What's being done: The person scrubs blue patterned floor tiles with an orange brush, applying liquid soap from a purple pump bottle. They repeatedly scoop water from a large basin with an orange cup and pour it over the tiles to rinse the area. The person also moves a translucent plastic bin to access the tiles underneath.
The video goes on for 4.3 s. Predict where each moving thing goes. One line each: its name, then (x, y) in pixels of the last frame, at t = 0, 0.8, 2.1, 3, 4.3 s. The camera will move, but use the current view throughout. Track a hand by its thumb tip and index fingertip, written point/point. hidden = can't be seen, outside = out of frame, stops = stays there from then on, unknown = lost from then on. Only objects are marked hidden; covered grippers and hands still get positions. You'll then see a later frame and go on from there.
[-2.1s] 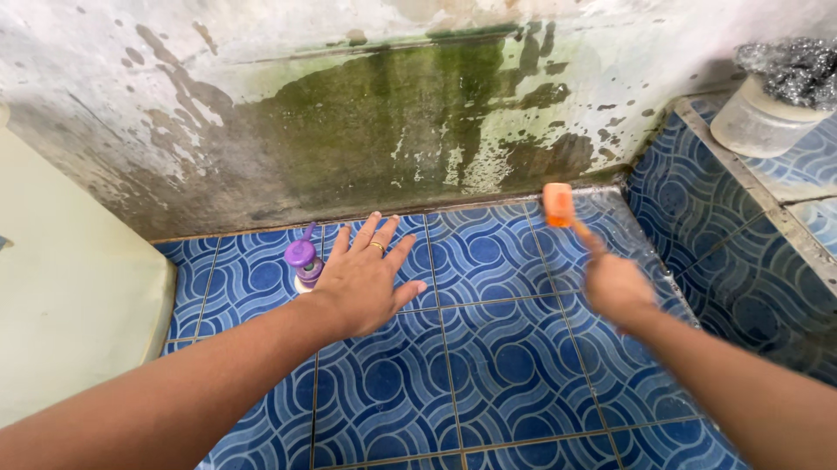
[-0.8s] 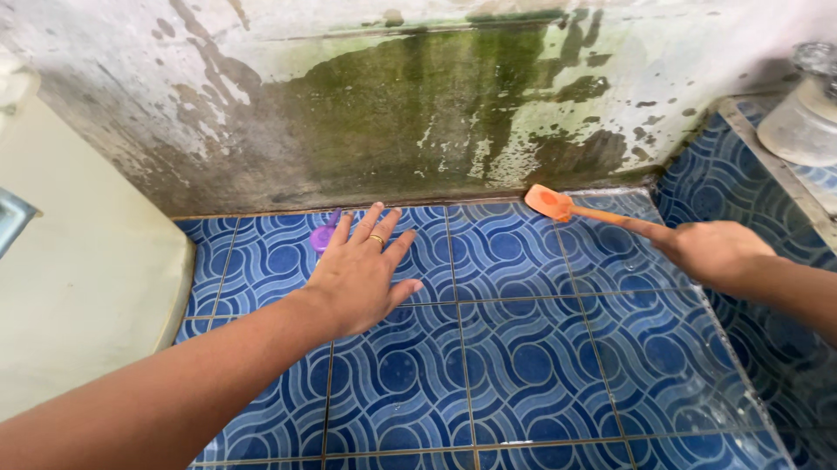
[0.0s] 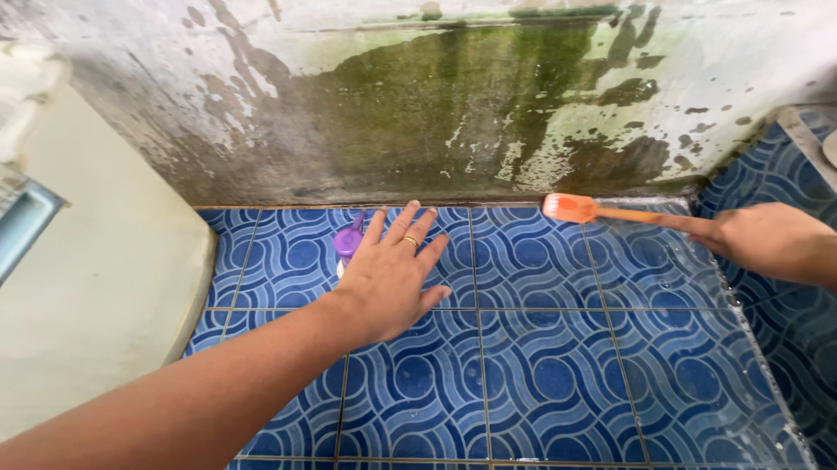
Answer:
orange long-handled scrub brush: (634, 215) (626, 241) (503, 268) (616, 268) (666, 364)
white soap bottle with purple pump: (347, 258) (347, 258) (347, 258) (371, 298) (406, 312)
left hand: (444, 293)/(439, 236) (435, 302)/(437, 242) (401, 304)/(403, 240) (360, 273)/(374, 254) (442, 291)/(456, 244)
right hand: (700, 246)/(659, 208) (661, 281)/(639, 244) (528, 295)/(505, 265) (627, 290)/(617, 266) (691, 411)/(676, 369)

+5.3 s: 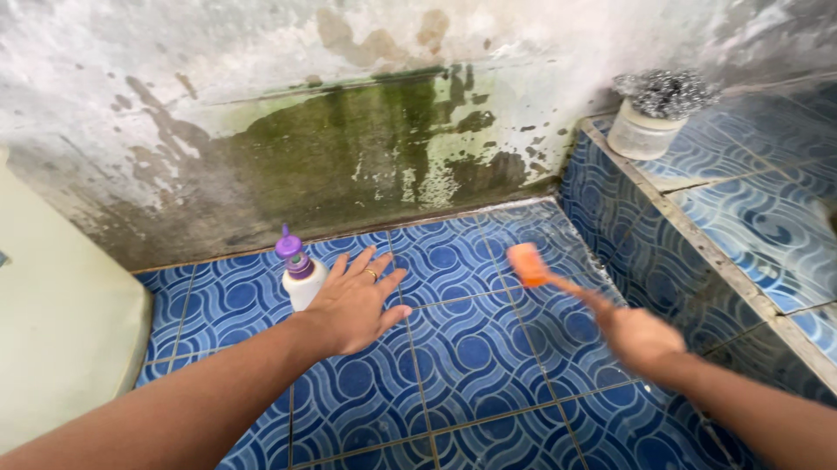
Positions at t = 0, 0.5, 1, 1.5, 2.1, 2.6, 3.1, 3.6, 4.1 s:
orange long-handled scrub brush: (573, 290) (540, 294) (469, 350) (479, 379) (501, 377) (633, 328) (638, 308) (560, 326) (483, 383)
left hand: (406, 311)/(400, 271) (409, 300)/(400, 260) (414, 309)/(405, 268) (414, 321)/(408, 278) (434, 331)/(431, 282) (432, 329)/(429, 279) (433, 333)/(429, 280) (443, 325)/(436, 273) (445, 322)/(438, 270)
right hand: (601, 317)/(581, 283) (566, 309)/(570, 321) (502, 383)/(482, 349) (521, 418)/(499, 374) (543, 420)/(512, 375) (647, 347)/(654, 371) (653, 332)/(639, 304) (588, 358)/(572, 324) (525, 424)/(506, 386)

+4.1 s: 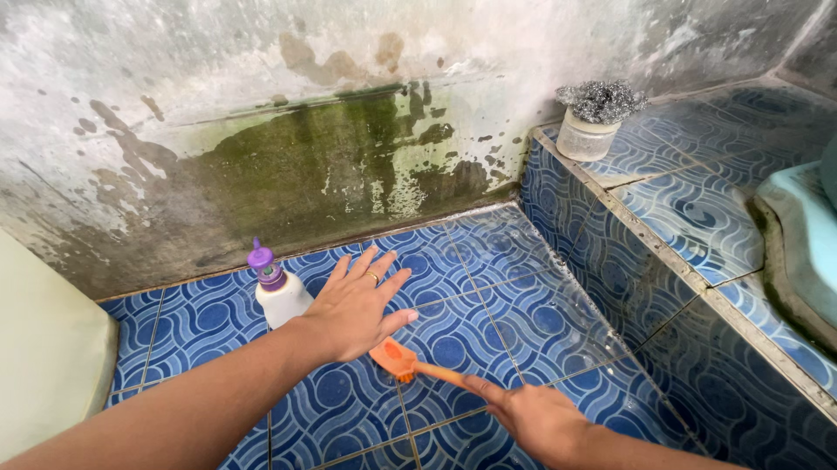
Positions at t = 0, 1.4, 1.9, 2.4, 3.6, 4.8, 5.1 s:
orange long-handled scrub brush: (456, 379) (548, 261) (487, 267) (441, 288) (437, 289) (421, 286) (540, 233)
white soap bottle with purple pump: (279, 294) (279, 294) (279, 294) (279, 294) (279, 294) (325, 282) (354, 269)
left hand: (413, 317)/(405, 271) (415, 246)/(388, 218) (411, 248)/(383, 233) (409, 252)/(382, 239) (390, 253)/(359, 225) (312, 256)/(331, 242) (336, 243)/(354, 232)
right hand: (498, 413)/(478, 380) (564, 274)/(559, 274) (521, 289)/(502, 264) (471, 313)/(456, 289) (474, 307)/(457, 288) (453, 304)/(435, 282) (543, 239)/(552, 258)

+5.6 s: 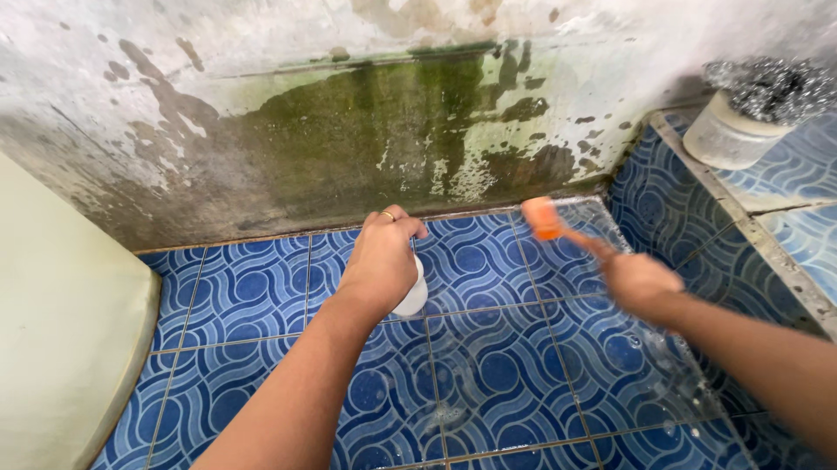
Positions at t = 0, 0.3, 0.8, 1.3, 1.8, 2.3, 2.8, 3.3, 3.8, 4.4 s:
orange long-handled scrub brush: (586, 243) (581, 245) (629, 238) (669, 281) (675, 312) (683, 293) (684, 306) (654, 229) (650, 250) (668, 263)
white soap bottle with purple pump: (412, 283) (417, 280) (409, 280) (389, 252) (402, 266) stops
left hand: (401, 252)/(421, 240) (401, 253)/(425, 241) (393, 252)/(412, 242) (447, 254)/(457, 234) (511, 290)/(519, 265) (493, 295)/(502, 272) (480, 307)/(488, 282) (471, 310)/(480, 282) (473, 309)/(482, 285) (482, 319)/(491, 292)
right hand: (611, 261)/(603, 240) (591, 253)/(585, 249) (638, 256)/(637, 237) (675, 307)/(680, 293) (696, 347)/(683, 306) (704, 324)/(680, 281) (718, 353)/(696, 307) (661, 243)/(641, 218) (657, 270)/(644, 244) (680, 286)/(673, 256)

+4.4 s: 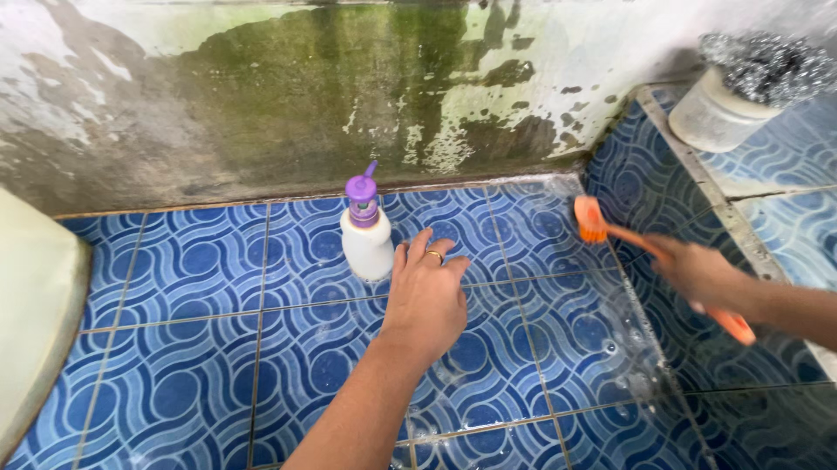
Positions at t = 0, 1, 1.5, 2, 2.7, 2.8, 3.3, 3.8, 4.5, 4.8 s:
orange long-handled scrub brush: (642, 243) (641, 286) (619, 206) (642, 246) (635, 238) (592, 241) (605, 282) (645, 299) (572, 297) (562, 267)
left hand: (452, 294)/(463, 266) (444, 299)/(456, 271) (433, 295)/(444, 269) (424, 293)/(435, 266) (432, 294)/(443, 268) (433, 293)/(445, 267) (438, 278)/(452, 253) (486, 262)/(460, 215) (494, 269)/(466, 222) (475, 254)/(456, 212)
right hand: (652, 267)/(648, 236) (672, 330)/(658, 289) (645, 234)/(615, 200) (666, 270)/(653, 242) (638, 258)/(638, 236) (599, 258)/(601, 252) (614, 295)/(618, 310) (656, 321)/(647, 289) (584, 328)/(576, 302) (584, 297)/(568, 258)

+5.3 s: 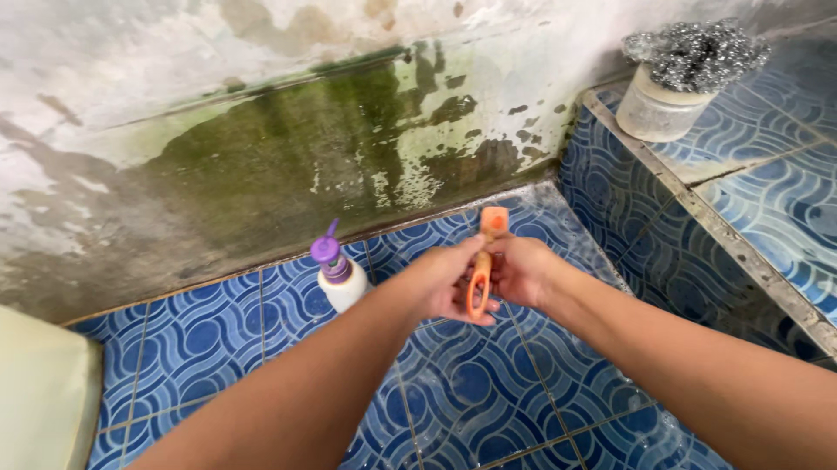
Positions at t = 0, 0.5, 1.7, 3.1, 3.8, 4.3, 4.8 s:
orange long-handled scrub brush: (484, 261) (498, 304) (426, 220) (455, 209) (455, 209) (488, 191) (463, 256)
left hand: (481, 248)/(490, 274) (497, 282)/(463, 278) (423, 230)/(408, 229) (447, 210)/(433, 224) (450, 207)/(437, 224) (483, 193)/(472, 206) (456, 254)/(446, 277)
right hand: (484, 242)/(474, 242) (526, 254)/(537, 242) (545, 265)/(559, 241) (568, 278)/(578, 255) (578, 289)/(585, 265) (564, 286)/(572, 253) (567, 297)/(572, 266)

